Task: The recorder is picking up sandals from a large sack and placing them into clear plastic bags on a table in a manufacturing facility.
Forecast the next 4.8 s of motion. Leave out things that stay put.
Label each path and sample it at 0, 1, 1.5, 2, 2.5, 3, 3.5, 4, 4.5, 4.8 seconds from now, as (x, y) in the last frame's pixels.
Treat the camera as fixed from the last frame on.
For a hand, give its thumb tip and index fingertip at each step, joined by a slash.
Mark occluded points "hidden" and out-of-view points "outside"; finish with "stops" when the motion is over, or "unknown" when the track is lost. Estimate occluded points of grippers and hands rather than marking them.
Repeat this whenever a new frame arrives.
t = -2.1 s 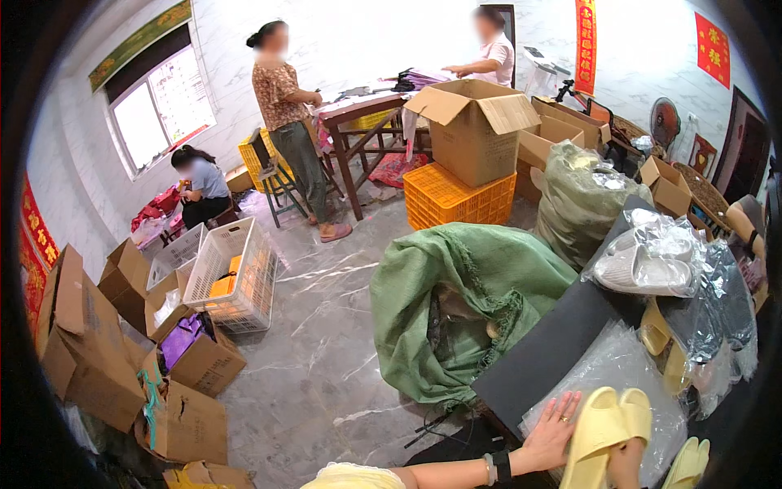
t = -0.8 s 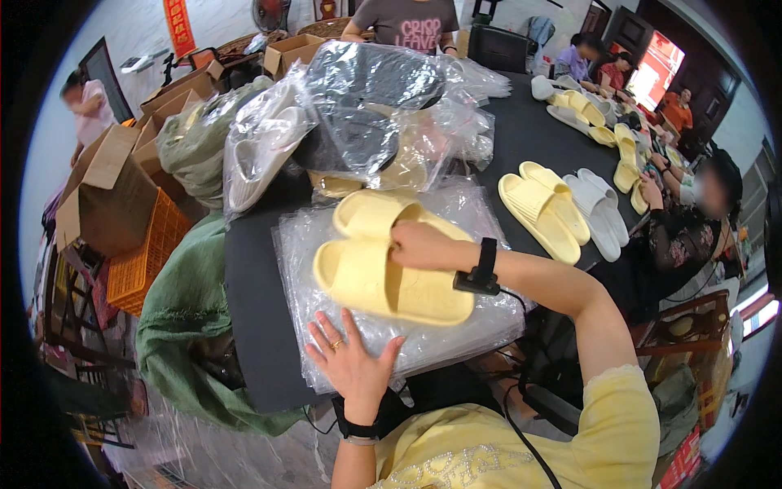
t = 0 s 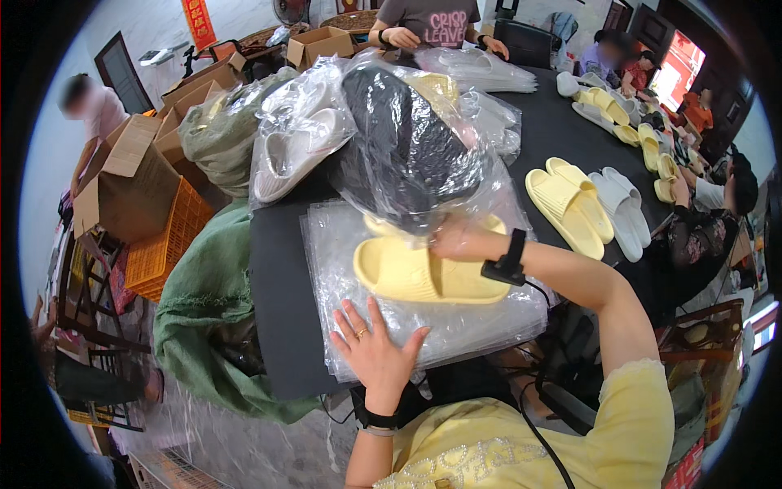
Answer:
pair of yellow sandals: (428, 262) (537, 210) (551, 203) stops
pair of black sandals: (406, 141) (406, 141) (406, 141) (473, 168) (415, 258) (416, 263) (421, 263) (407, 265) stops
clear plastic bag: (413, 149) (413, 149) (413, 149) (478, 175) (422, 259) (422, 264) (433, 258) (422, 253) stops
right hand: (436, 249)/(440, 244) (547, 208)/(548, 204) (524, 206)/(527, 184) (523, 182)/(521, 151) (499, 315)/(488, 278) (509, 230)/(519, 222) (529, 166)/(521, 153) (543, 210)/(520, 212) (544, 219)/(536, 227) (558, 219)/(550, 233)

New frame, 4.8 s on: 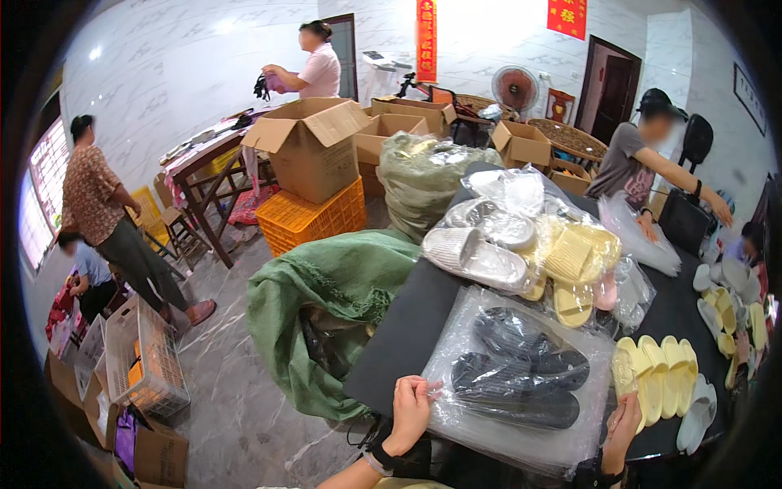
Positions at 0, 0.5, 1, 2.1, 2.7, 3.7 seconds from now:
pair of black sandals: (518, 368) (525, 370) (529, 373) (641, 397) (469, 399) (492, 388)
clear plastic bag: (523, 372) (526, 374) (528, 378) (531, 389) (538, 364) (538, 364)
left hand: (422, 384)/(419, 384) (436, 382)/(431, 373) (470, 395)/(454, 363) (483, 410)/(458, 371) (457, 427)/(453, 398) (482, 412)/(480, 377)
right hand: (636, 394)/(623, 403) (634, 400)/(623, 404) (606, 420)/(583, 407) (654, 409)/(658, 396) (495, 414)/(498, 402) (510, 387)/(506, 379)

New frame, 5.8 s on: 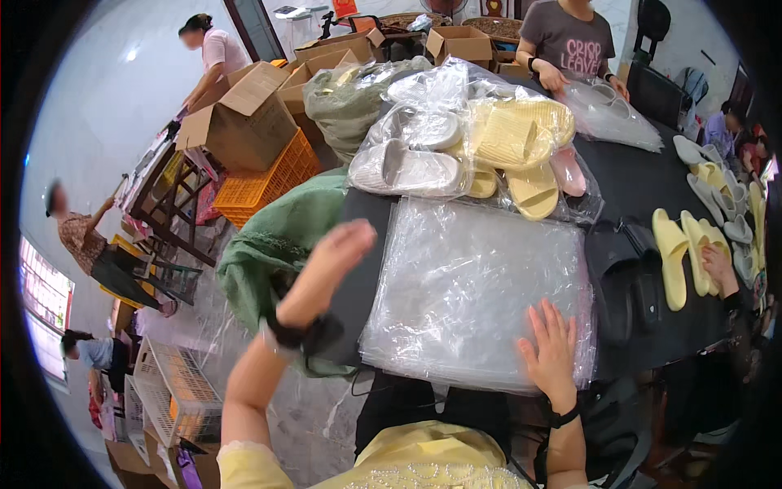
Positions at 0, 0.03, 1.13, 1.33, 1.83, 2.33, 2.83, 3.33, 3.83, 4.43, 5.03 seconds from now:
pair of white sandals: (409, 153) (409, 153) (466, 190) (476, 262) stops
clear plastic bag: (412, 153) (412, 153) (472, 195) (479, 265) (483, 268) stops
left hand: (368, 244)/(369, 230) (352, 213)/(358, 207) (413, 206)/(430, 203) (462, 321)/(455, 303) (387, 316)/(369, 295) (385, 321)/(379, 306) (376, 313)/(376, 310) (357, 340)/(358, 317) (428, 352)/(390, 313) (425, 336)/(398, 300) (440, 341)/(398, 304)
right hand: (522, 343)/(534, 312) (521, 343)/(533, 312) (530, 343)/(539, 313) (527, 341)/(539, 320) (531, 341)/(543, 320) (583, 299)/(576, 295) (568, 301)/(565, 305) (597, 311)/(604, 296) (596, 325)/(595, 326) (582, 241)/(578, 259) (588, 216)/(580, 221)

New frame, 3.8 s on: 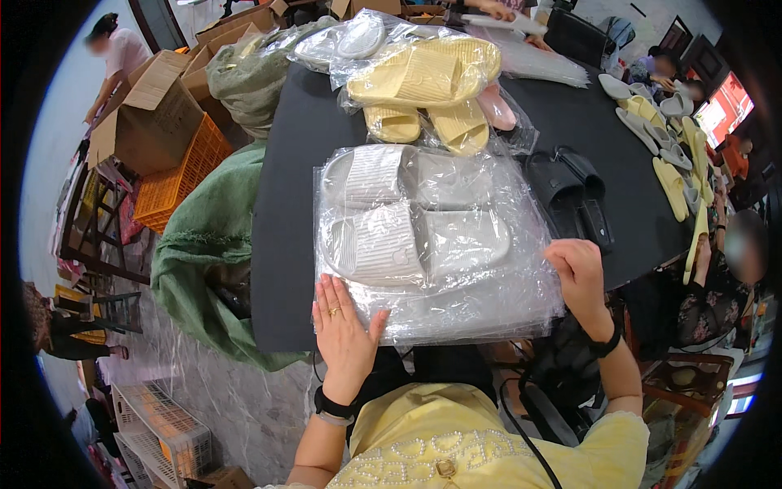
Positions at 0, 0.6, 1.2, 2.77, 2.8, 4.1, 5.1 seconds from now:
pair of white sandals: (413, 214) (413, 214) (413, 214) (458, 211) (474, 210) (516, 227) (510, 225)
left hand: (384, 314)/(334, 280) (377, 297)/(340, 264) (393, 299)/(341, 269) (400, 300)/(350, 269) (400, 301)/(349, 271) (385, 298)/(353, 269) (390, 300)/(352, 272)
right hand: (554, 255)/(553, 256) (523, 174)/(520, 193) (524, 150)/(515, 156) (480, 214)/(471, 206) (496, 211)/(489, 204) (523, 215)/(528, 209) (517, 219)/(516, 214)

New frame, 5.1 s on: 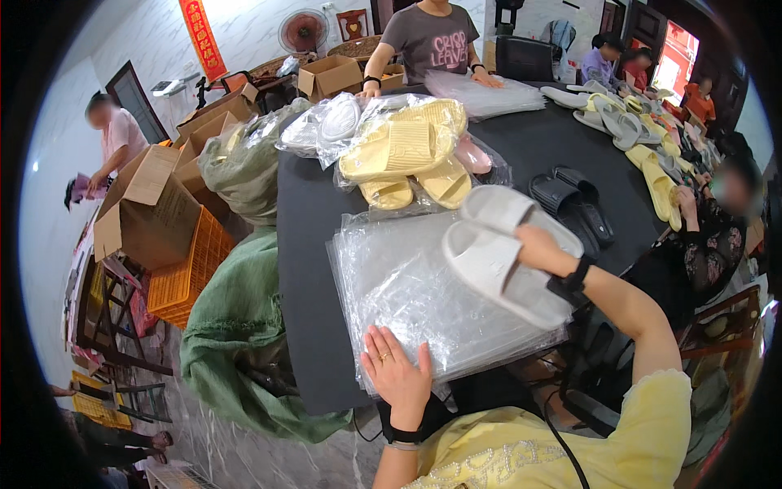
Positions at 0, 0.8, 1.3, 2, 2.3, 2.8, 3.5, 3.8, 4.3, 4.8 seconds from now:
pair of white sandals: (511, 254) (576, 195) stops
yellow sandals in clear bag: (404, 141) (404, 141) (404, 141) (404, 141) (404, 141) (402, 141) (545, 147) (456, 299) (448, 291) (448, 290)
left hand: (422, 347)/(382, 330) (418, 348)/(377, 333) (422, 349)/(377, 337) (439, 348)/(381, 334) (450, 348)/(390, 329) (447, 348)/(393, 328) (442, 350)/(389, 329) (440, 354)/(393, 328) (409, 372)/(398, 361) (436, 370)/(423, 372)
right hand: (515, 247)/(514, 243) (540, 240)/(548, 235) (536, 287)/(537, 286) (412, 307)/(387, 290) (388, 261)/(377, 239) (454, 152)/(442, 137) (565, 97)/(571, 69) (430, 294)/(410, 262) (525, 221)/(523, 209) (512, 237)/(511, 239)

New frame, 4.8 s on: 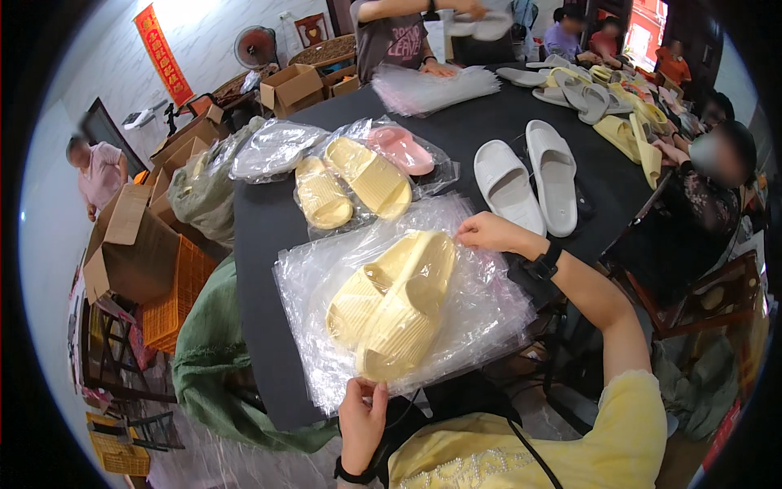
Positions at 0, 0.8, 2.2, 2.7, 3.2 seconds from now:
yellow sandals in clear bag: (391, 303) (387, 311) (378, 298) (373, 305) (369, 300)
left hand: (383, 386)/(372, 388) (290, 373)/(287, 361) (305, 392)/(306, 391) stops
right hand: (458, 239)/(459, 241) (532, 234)/(508, 252) (464, 264)/(448, 257) (439, 320)/(440, 312) (438, 295)/(434, 288)

